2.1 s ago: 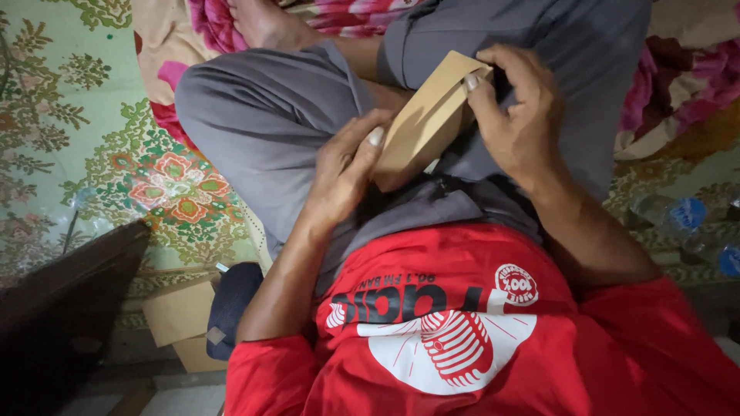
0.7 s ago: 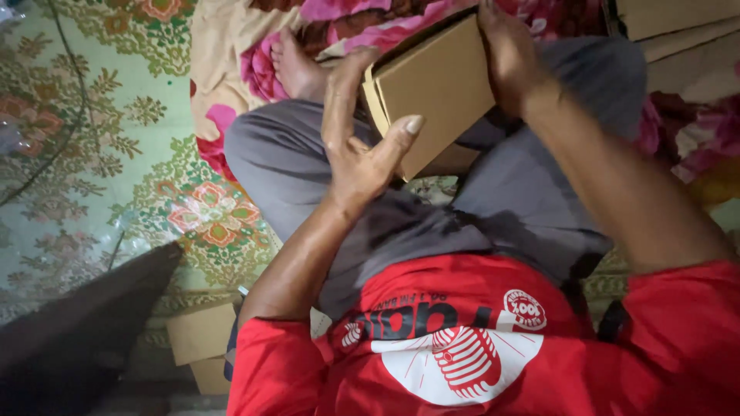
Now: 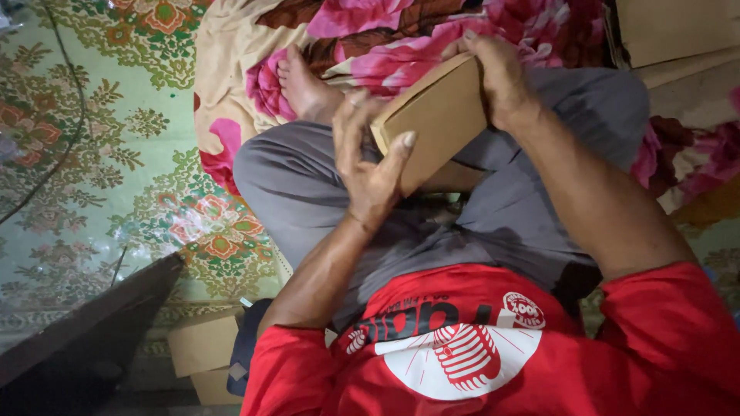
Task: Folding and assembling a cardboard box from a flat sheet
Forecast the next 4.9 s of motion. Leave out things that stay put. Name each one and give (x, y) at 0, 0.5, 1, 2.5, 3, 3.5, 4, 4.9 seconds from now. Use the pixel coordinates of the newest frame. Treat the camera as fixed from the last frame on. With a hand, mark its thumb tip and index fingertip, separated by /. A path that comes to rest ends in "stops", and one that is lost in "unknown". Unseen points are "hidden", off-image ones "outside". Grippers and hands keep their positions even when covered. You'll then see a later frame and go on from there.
assembled brown cardboard box: (434, 121) (451, 113) (441, 92) (409, 89) (394, 115) (395, 117) (395, 119) (424, 152)
left hand: (407, 133)/(381, 107) (452, 200)/(399, 116) (434, 142)/(375, 101) (340, 99)/(346, 78) (329, 104)/(345, 79) (359, 107)/(357, 87) (377, 110)/(384, 100) (406, 100)/(407, 97)
right hand: (472, 37)/(449, 56) (486, 36)/(464, 47) (502, 28)/(486, 38) (460, 69)/(451, 48) (423, 137)/(413, 103) (425, 145)/(405, 122) (415, 132)/(399, 114) (448, 156)/(444, 125)

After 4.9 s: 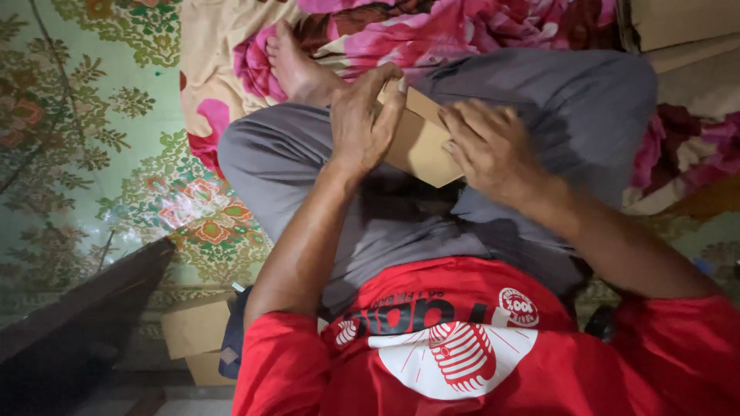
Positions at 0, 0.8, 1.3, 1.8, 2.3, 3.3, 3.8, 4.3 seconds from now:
assembled brown cardboard box: (421, 139) (291, 51) (150, 132) (151, 149) stops
left hand: (402, 84)/(403, 80) (166, 31)/(211, 6) (189, 192)/(158, 186) (143, 193)/(129, 199) (206, 162)/(214, 165) (270, 99)/(268, 86) (409, 106)/(403, 102) (409, 102)/(400, 99)
right hand: (446, 144)/(443, 111) (518, 118)/(513, 92) (485, 123)/(483, 107) (481, 125)/(484, 110) (474, 125)/(478, 109) (464, 85)/(467, 82) unknown

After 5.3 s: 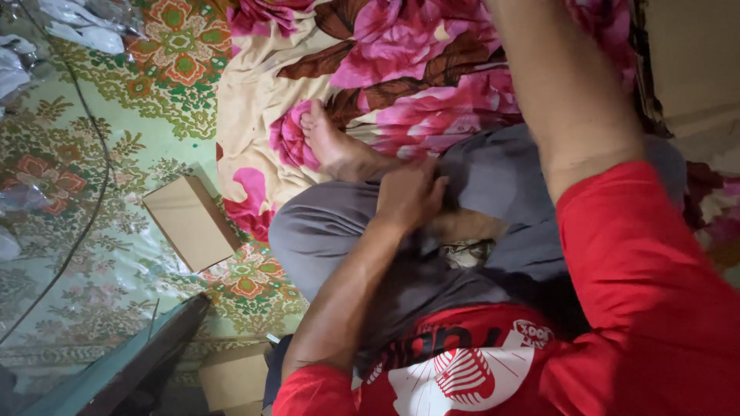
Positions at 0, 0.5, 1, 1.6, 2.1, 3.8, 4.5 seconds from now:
die-cut cardboard sheet with two holes: hidden hidden hidden (703, 105) (686, 105) (679, 121) (510, 241)
left hand: (445, 183)/(434, 174) (434, 178)/(426, 181) (430, 180)/(425, 173) (432, 181)/(426, 172) (434, 183)/(427, 172) (448, 182)/(438, 183) (434, 171)/(440, 170)

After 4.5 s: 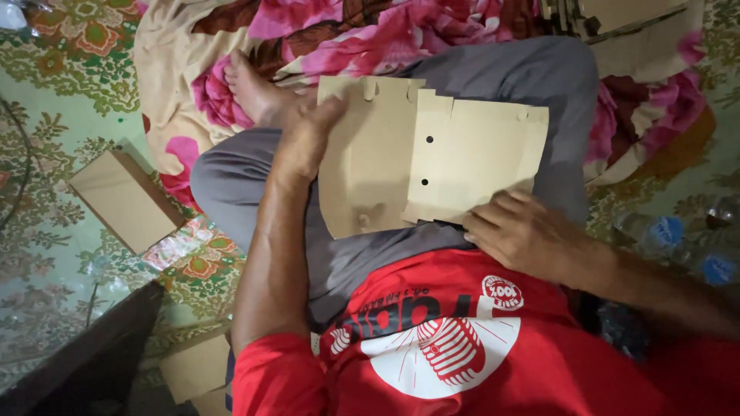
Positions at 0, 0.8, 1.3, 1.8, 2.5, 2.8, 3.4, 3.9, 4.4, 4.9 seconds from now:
die-cut cardboard sheet with two holes: (428, 156) (434, 139) (437, 101) (427, 102) (424, 107) (423, 113) (442, 121) (446, 125) (439, 123) (419, 96)
left hand: (342, 93)/(350, 94) (342, 104)/(352, 90) (331, 92)/(336, 62) (356, 103)/(356, 87) (353, 108)/(359, 100) (323, 94)/(319, 70) (364, 107)/(361, 97) (380, 113)/(373, 92) (388, 127)/(367, 85) (342, 95)/(336, 82)
right hand: (467, 232)/(462, 218) (415, 64)/(418, 70) outside/(475, 3) (481, 3)/(484, 13) (464, 18)/(450, 4) (457, 29)/(441, 16) (447, 39)/(437, 38) (443, 52)/(428, 31) (443, 51)/(429, 37) (463, 27)/(450, 20)

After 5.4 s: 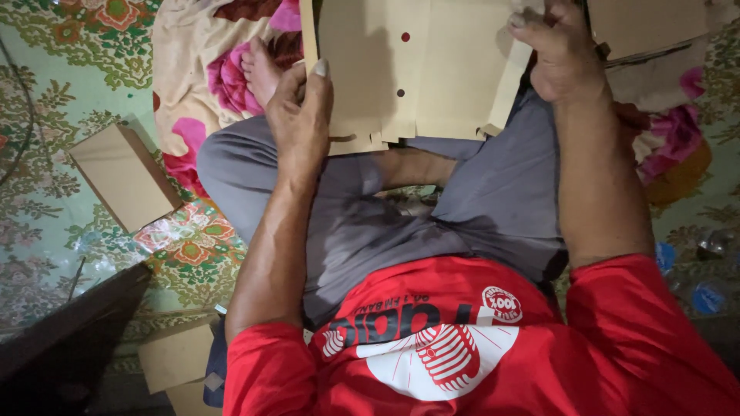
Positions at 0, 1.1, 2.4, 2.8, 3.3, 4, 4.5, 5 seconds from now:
die-cut cardboard sheet with two holes: (410, 69) (456, 135) (451, 130) (449, 127) (429, 114) (402, 59) (392, 84) (493, 123)
left hand: (319, 65)/(326, 81) (369, 114)/(380, 92) (361, 103)/(373, 92) (364, 111)/(359, 120) (327, 112)/(341, 71) (362, 114)/(380, 86) (408, 122)/(413, 118) (488, 139)/(496, 130)
right hand: (515, 25)/outside (489, 60)/(474, 36) (499, 75)/(499, 65) (497, 71)/(496, 63) (464, 61)/(475, 22) (480, 82)/(490, 59) (486, 142)/(493, 116) (554, 185)/(543, 182)

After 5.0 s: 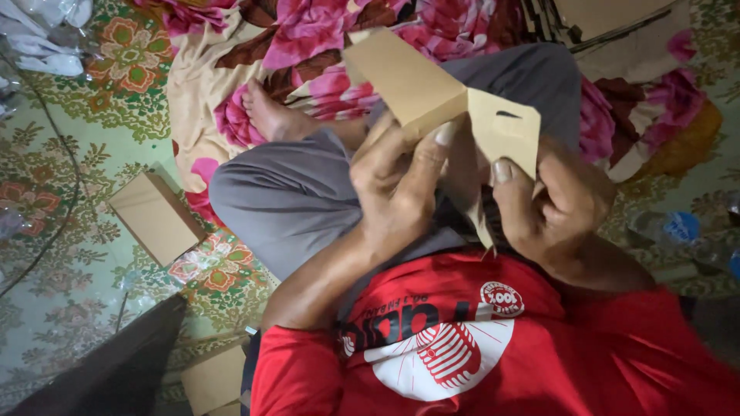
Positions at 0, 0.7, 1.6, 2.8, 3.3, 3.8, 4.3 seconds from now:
die-cut cardboard sheet with two holes: (445, 116) (385, 112) (396, 140) (372, 142) stops
left hand: (439, 130)/(446, 121) (386, 129)/(392, 137) (389, 123)/(390, 116) (370, 139)/(373, 128) (383, 137)/(378, 141) (393, 138)/(389, 140) (390, 138)/(385, 139)
right hand: (513, 162)/(507, 161) (473, 167)/(464, 150) (459, 189)/(474, 184) (421, 113)/(423, 105) (409, 128)/(410, 119) (405, 128)/(406, 122) (410, 123)/(409, 119)

